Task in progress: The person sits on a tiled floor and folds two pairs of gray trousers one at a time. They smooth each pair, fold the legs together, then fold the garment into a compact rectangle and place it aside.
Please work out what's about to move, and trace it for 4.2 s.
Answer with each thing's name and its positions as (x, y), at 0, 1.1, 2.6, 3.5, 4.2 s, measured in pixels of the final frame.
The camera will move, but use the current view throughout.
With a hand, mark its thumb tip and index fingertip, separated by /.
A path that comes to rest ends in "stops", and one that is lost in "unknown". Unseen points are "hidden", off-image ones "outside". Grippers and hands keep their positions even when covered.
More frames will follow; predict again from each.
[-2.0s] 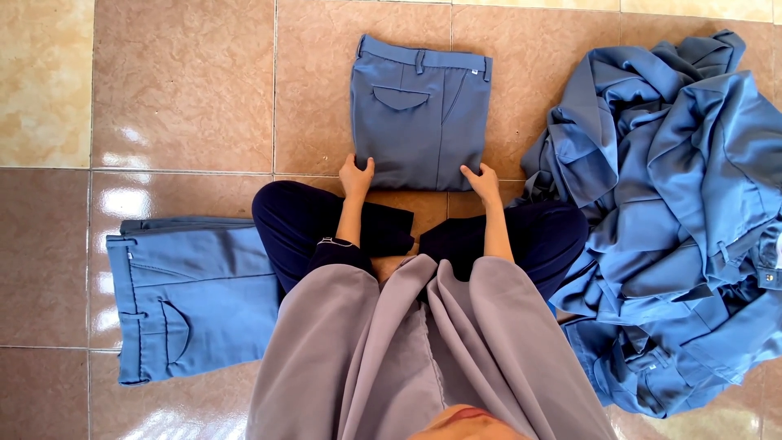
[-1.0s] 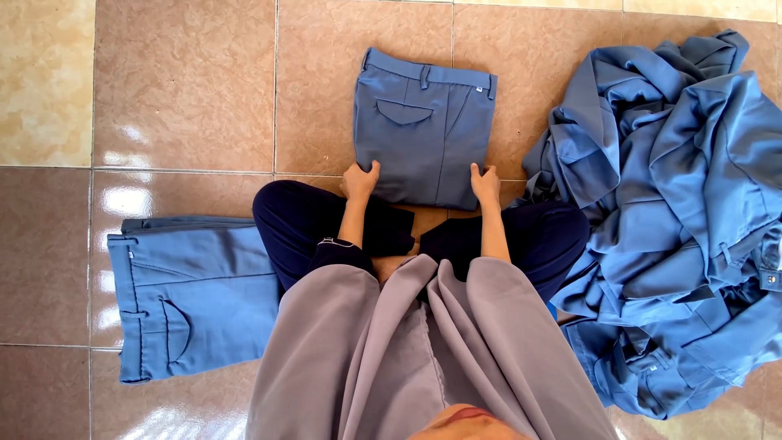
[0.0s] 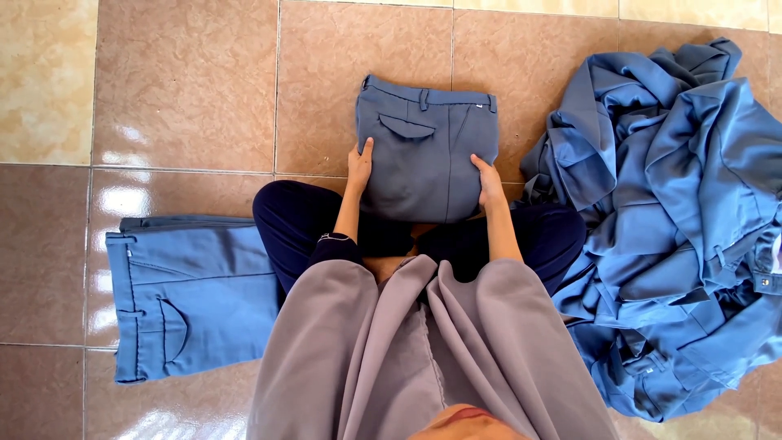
blue-gray trousers: (426, 152) (251, 170) (205, 299) (207, 282) (207, 282)
left hand: (370, 134)/(376, 146) (152, 272)/(182, 280) (179, 369)/(182, 366) (209, 317)/(177, 330) (198, 299)/(167, 313)
right hand: (471, 152)/(479, 152) (313, 147)/(311, 130) (218, 257)/(200, 236) (202, 292)/(179, 277) (189, 284)/(162, 263)

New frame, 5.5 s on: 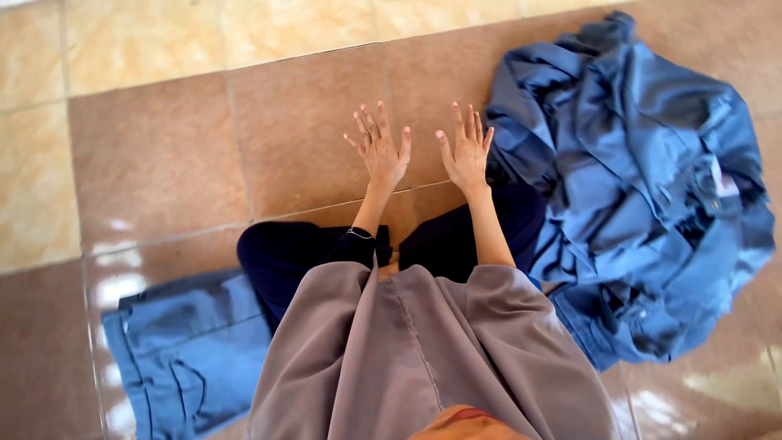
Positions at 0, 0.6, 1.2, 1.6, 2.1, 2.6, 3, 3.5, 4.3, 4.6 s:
blue-gray trousers: (654, 165) (654, 165) (632, 185) (634, 185) (635, 202) (637, 203) (636, 202) (622, 229) (649, 218) (644, 210)
left hand: (407, 130)/(380, 103) (571, 188)/(570, 153) (590, 221)/(576, 199) (607, 200)/(594, 194) (562, 174)/(585, 185) (541, 233)/(555, 228) (565, 191)/(570, 191) (557, 188)/(558, 201) (592, 199)/(573, 200) (585, 212)/(560, 169)
right hand: (438, 133)/(454, 104) (606, 180)/(637, 174) (590, 231)/(619, 232) (556, 238)/(555, 233) (614, 265)/(605, 252) (659, 226)/(673, 237) (601, 210)/(606, 205) (615, 263)/(622, 263) (730, 253)/(736, 243) (629, 220)/(623, 214)

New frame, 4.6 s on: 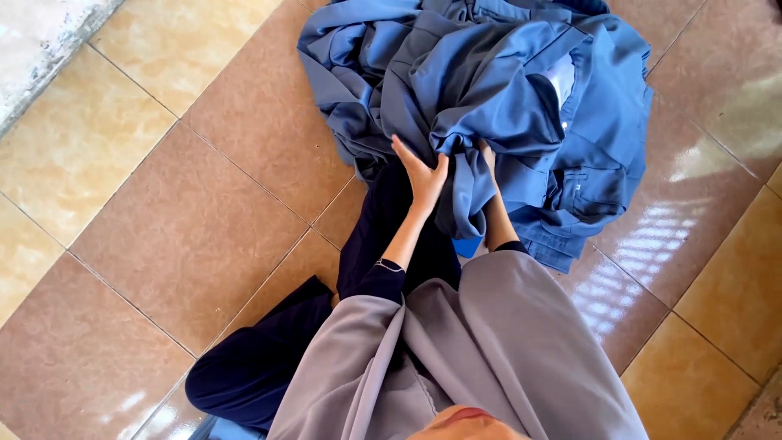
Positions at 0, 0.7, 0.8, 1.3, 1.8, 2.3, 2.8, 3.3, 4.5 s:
blue-gray trousers: (489, 116) (476, 158) (471, 147) (390, 147) (216, 231) (195, 248) (206, 246) (198, 254) (190, 268)
left hand: (442, 156)/(394, 136) (414, 146)/(421, 123) (410, 146)/(413, 124) (345, 168)/(338, 142) (206, 258)/(185, 245) (233, 292)/(193, 299) (251, 297)/(239, 281) (186, 313)/(172, 321) (167, 298)/(126, 331)
right hand: (481, 137)/(474, 134) (527, 129)/(532, 145) (540, 113)/(537, 138) (423, 102)/(430, 131) (188, 189)/(233, 192) (277, 274)/(281, 250) (286, 252)/(258, 239) (293, 283)/(280, 285) (269, 239)/(259, 239)

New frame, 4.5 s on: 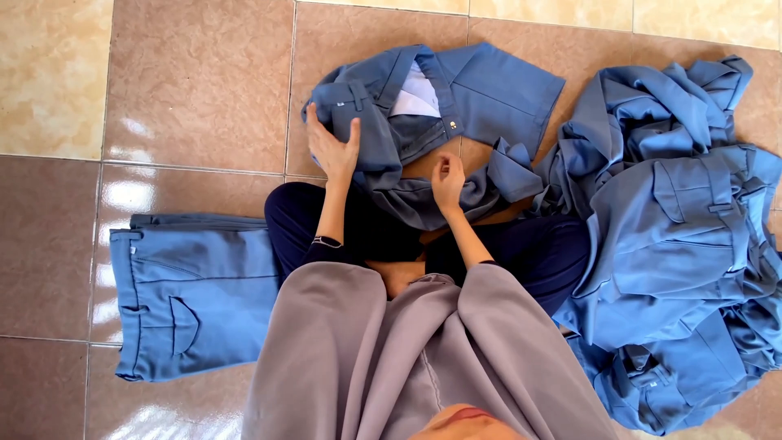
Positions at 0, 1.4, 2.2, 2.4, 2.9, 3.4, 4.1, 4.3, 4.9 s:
blue-gray trousers: (409, 122) (439, 142) (437, 140) (442, 139) (442, 144) (429, 133) (400, 119) (393, 120) (402, 126)
left hand: (357, 117)/(311, 104) (333, 130)/(337, 124) (342, 136)/(315, 129) (363, 145)/(337, 137) (359, 158)/(347, 144) (343, 88)/(333, 96) (302, 56)/(288, 39) (297, 64)/(290, 38) (282, 60)/(283, 39)
right hand: (441, 162)/(438, 154) (427, 133)/(430, 129) (397, 147)/(423, 116) (398, 158)/(428, 125) (450, 132)/(448, 120) (406, 128)/(394, 110) (420, 166)/(429, 141) (418, 146)/(445, 117) (456, 161)/(461, 162)

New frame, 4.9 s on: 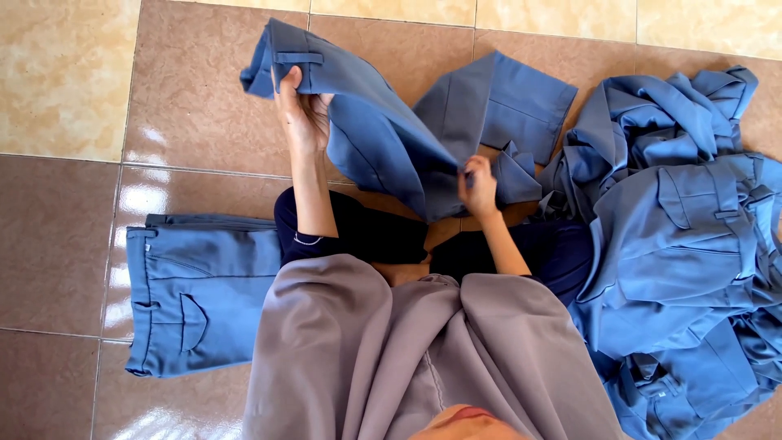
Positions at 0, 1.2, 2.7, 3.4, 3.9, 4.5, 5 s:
blue-gray trousers: (409, 134) (467, 68) (355, 114) (329, 111) (328, 111) (333, 113) (333, 115)
left hand: (296, 70)/(298, 51) (235, 66)/(241, 41) (352, 170)/(336, 127) (351, 160)/(315, 134) (347, 167)/(315, 133) (356, 171)/(317, 136) (379, 160)/(380, 152)
right hand: (462, 169)/(467, 170) (592, 135)/(613, 122) (472, 187)/(479, 158) (469, 186)/(490, 160) (503, 164)/(512, 162) (534, 154)/(549, 141) (458, 182)/(469, 164)

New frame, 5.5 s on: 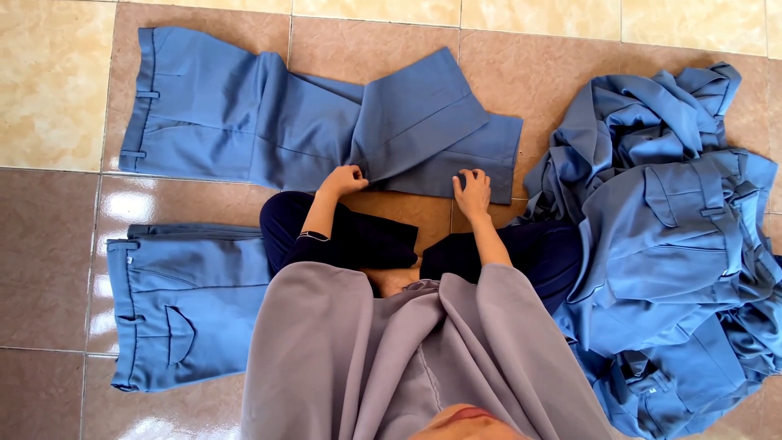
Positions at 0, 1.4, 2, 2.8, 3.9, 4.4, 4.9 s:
blue-gray trousers: (318, 125) (322, 126) (322, 128) (334, 121) (325, 127) (326, 125) (381, 126)
left hand: (368, 185)/(360, 184) (369, 190)/(366, 178) (356, 182)/(341, 153) (343, 159)/(349, 134) (337, 174)/(340, 175) (349, 187)/(347, 173) (357, 172)/(346, 154)
right hand: (454, 178)/(461, 173) (504, 157)/(499, 166) (497, 175)/(497, 178) (517, 127)/(527, 123) (503, 181)/(516, 177) (509, 165)/(520, 158) (603, 135)/(617, 125)

